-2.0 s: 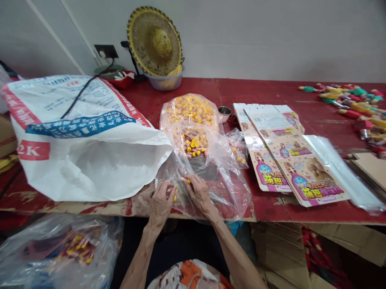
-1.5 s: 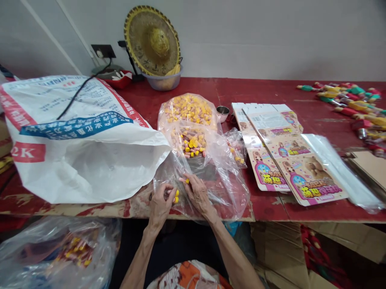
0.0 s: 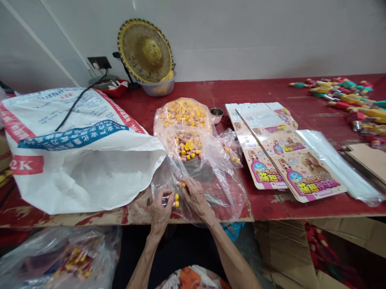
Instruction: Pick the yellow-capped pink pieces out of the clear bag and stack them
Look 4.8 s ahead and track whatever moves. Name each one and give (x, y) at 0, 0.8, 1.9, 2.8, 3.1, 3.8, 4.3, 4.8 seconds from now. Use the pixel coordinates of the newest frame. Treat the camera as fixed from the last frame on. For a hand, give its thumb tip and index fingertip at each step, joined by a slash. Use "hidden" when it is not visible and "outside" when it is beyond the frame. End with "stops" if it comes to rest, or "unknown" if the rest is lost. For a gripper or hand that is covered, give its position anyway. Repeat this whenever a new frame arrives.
left hand: (173, 192)/(171, 194) (173, 192)/(170, 194) (173, 193)/(170, 194) (174, 186)/(174, 190) (164, 183)/(164, 187) (173, 188)/(172, 190) (175, 188)/(173, 190) (176, 186)/(174, 190)

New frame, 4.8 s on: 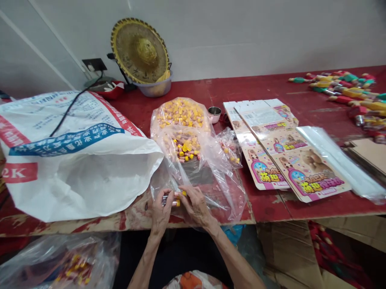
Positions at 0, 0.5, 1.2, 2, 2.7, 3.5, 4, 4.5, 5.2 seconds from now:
left hand: (174, 190)/(173, 193) (167, 189)/(166, 191) (166, 189)/(165, 190) (173, 191)/(171, 193) stops

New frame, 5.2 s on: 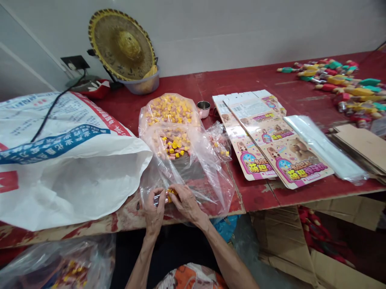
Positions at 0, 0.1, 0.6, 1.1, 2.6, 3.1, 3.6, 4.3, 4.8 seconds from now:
yellow-capped pink piece: (170, 191) (170, 191) (170, 191) (177, 189) (176, 188) (178, 186) (171, 190) stops
left hand: (163, 190)/(163, 191) (163, 190)/(163, 191) (163, 190)/(163, 191) (158, 189)/(158, 190) (159, 188)/(158, 185) stops
right hand: (170, 192)/(166, 190) (170, 192)/(165, 189) (170, 192)/(165, 191) (178, 188)/(173, 185) (177, 188)/(172, 186) (179, 187)/(175, 183) (173, 190)/(169, 189) stops

